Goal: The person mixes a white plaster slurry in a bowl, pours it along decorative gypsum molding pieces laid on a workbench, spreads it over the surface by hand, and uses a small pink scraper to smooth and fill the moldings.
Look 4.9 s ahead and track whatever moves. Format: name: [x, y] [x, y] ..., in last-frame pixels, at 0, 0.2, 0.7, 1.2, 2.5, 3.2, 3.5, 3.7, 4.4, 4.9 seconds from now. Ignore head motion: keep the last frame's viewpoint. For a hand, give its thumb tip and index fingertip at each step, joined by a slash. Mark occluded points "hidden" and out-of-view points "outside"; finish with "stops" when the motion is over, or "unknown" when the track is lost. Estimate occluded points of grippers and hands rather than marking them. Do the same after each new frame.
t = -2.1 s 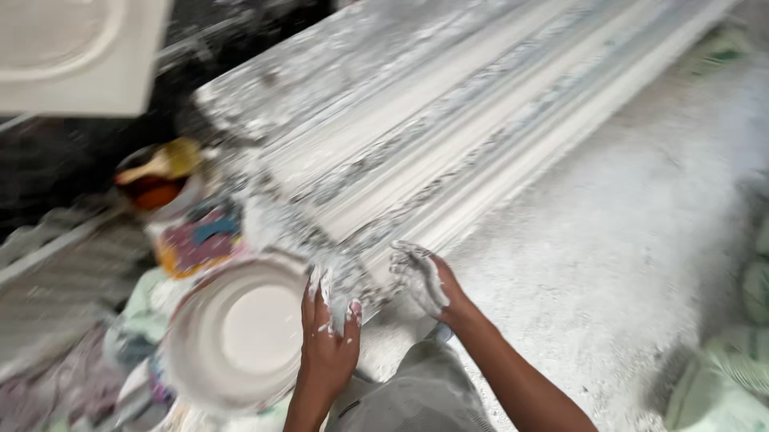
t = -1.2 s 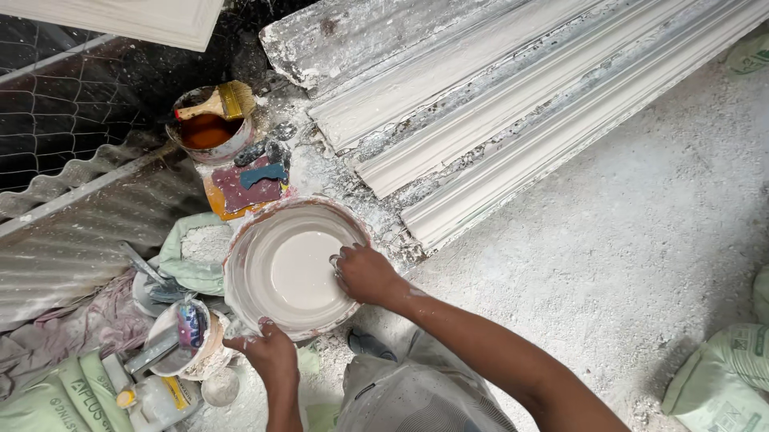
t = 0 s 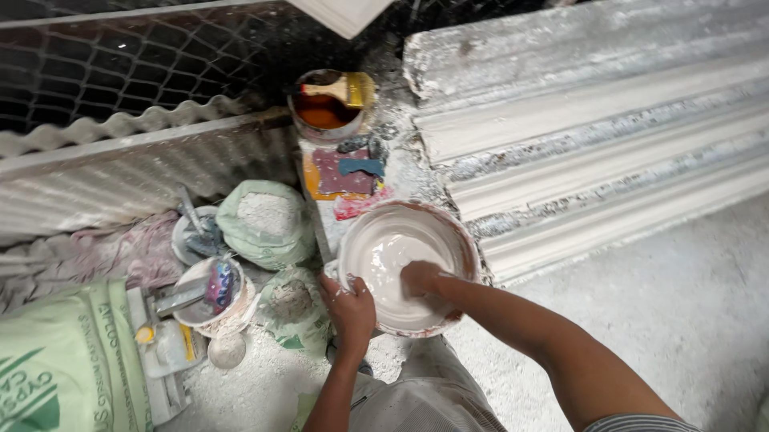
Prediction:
orange plaster-coated bucket: [407, 268] [406, 268] [380, 268] [382, 266] [387, 267] stops
left hand: [355, 277]/[329, 268] [351, 279]/[324, 271] [322, 288]/[287, 292] [334, 292]/[303, 299] [339, 295]/[311, 300] [337, 298]/[314, 299] [339, 298]/[312, 299] [339, 299]/[314, 298] [340, 299]/[319, 298] [339, 298]/[324, 299]
right hand: [416, 294]/[416, 289] [395, 278]/[396, 276] [384, 269]/[380, 267] [381, 258]/[381, 256] [392, 259]/[393, 251] [373, 270]/[377, 266] [398, 279]/[392, 278] [379, 264]/[380, 262] [394, 297]/[391, 295] [392, 296]/[384, 295]

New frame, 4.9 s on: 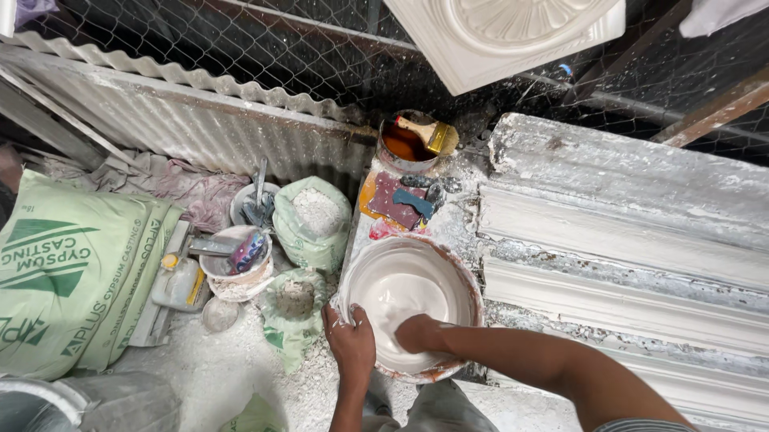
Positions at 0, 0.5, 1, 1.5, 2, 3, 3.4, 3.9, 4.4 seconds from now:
right hand: [401, 338]/[394, 334] [402, 339]/[404, 337] [402, 344]/[406, 338] [394, 343]/[395, 337] [422, 302]/[413, 289] [411, 336]/[404, 330] [385, 347]/[388, 337] [409, 281]/[419, 278] [397, 280]/[393, 287]

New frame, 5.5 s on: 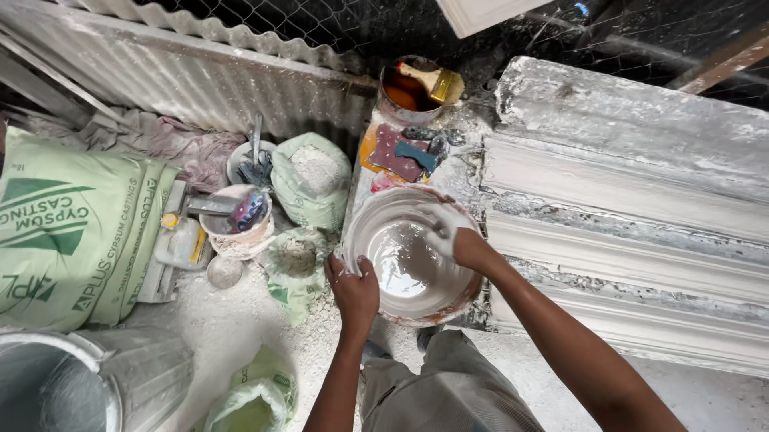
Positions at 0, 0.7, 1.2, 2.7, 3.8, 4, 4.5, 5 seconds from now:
orange plaster-coated bucket: [413, 254] [390, 257] [480, 207] [447, 138] [453, 136] [470, 138] [524, 147] [613, 166]
left hand: [363, 257]/[332, 253] [334, 255]/[324, 254] [447, 204]/[427, 202] [442, 133]/[433, 126] [454, 136]/[450, 138] [476, 135]/[470, 136] [541, 148]/[535, 145] [638, 174]/[636, 180]
right hand: [426, 232]/[422, 209] [447, 237]/[453, 242] [529, 179]/[532, 184] [473, 133]/[468, 138] [482, 130]/[477, 139] [494, 131]/[490, 145] [542, 140]/[540, 152] [620, 158]/[614, 169]

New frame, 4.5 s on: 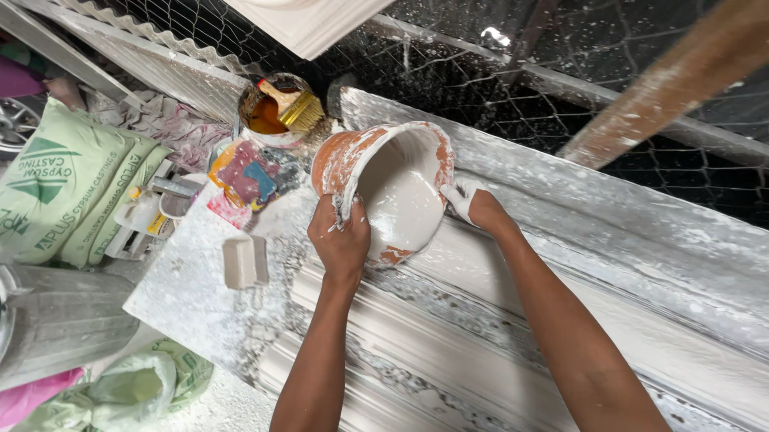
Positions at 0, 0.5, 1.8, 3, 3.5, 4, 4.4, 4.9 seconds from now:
orange plaster-coated bucket: [383, 192] [508, 241] outside outside outside outside outside outside
left hand: [356, 198]/[346, 193] [500, 261]/[489, 267] outside outside outside outside outside outside
right hand: [442, 188]/[450, 202] [553, 231]/[553, 244] outside outside outside outside outside outside

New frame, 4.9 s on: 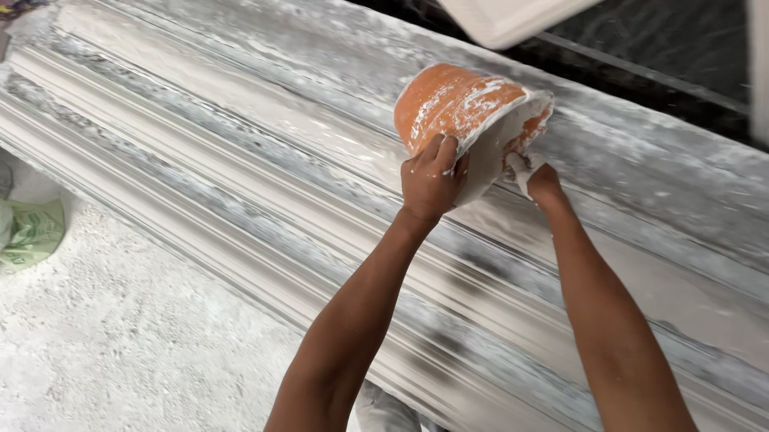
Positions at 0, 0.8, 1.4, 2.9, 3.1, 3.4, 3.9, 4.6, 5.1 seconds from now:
orange plaster-coated bucket: [470, 132] [227, 25] outside [129, 17] [123, 13] outside outside outside outside
left hand: [467, 154]/[454, 153] [179, 33]/[161, 31] outside [103, 5]/[106, 1] outside outside [106, 15]/[102, 14] outside outside
right hand: [507, 149]/[500, 152] [293, 69]/[301, 77] [206, 50]/[216, 51] [210, 72]/[217, 74] [205, 82]/[214, 83] [231, 71]/[241, 72] [218, 93]/[224, 93] [238, 68]/[230, 79] [191, 53]/[197, 69]

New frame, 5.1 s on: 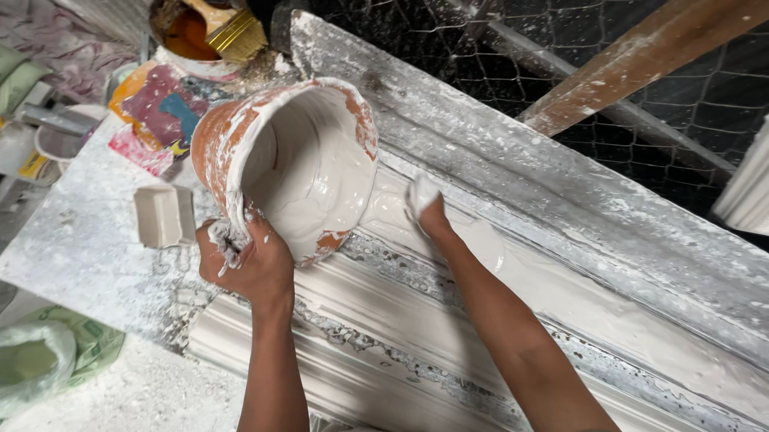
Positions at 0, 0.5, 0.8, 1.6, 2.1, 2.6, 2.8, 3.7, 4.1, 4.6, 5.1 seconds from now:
orange plaster-coated bucket: [287, 169] [418, 187] [496, 227] [633, 274] [650, 280] [611, 276] [617, 284] [664, 337] [686, 333] [697, 325] [717, 336]
left hand: [246, 207]/[233, 215] [374, 217]/[364, 218] [456, 232]/[450, 223] [606, 257]/[603, 252] [609, 282]/[602, 280] [566, 294]/[558, 290] [569, 301]/[561, 292] [609, 321]/[600, 324] [634, 324]/[622, 325] [643, 322]/[636, 316] [668, 322]/[656, 322]
right hand: [409, 180]/[409, 196] [490, 219]/[494, 196] [483, 182]/[460, 163] [535, 244]/[517, 241] [590, 266]/[574, 273] [653, 292]/[644, 294] [727, 313]/[723, 317] [596, 277]/[590, 257] [569, 279]/[563, 273] [578, 283]/[579, 255] [556, 282]/[552, 263]

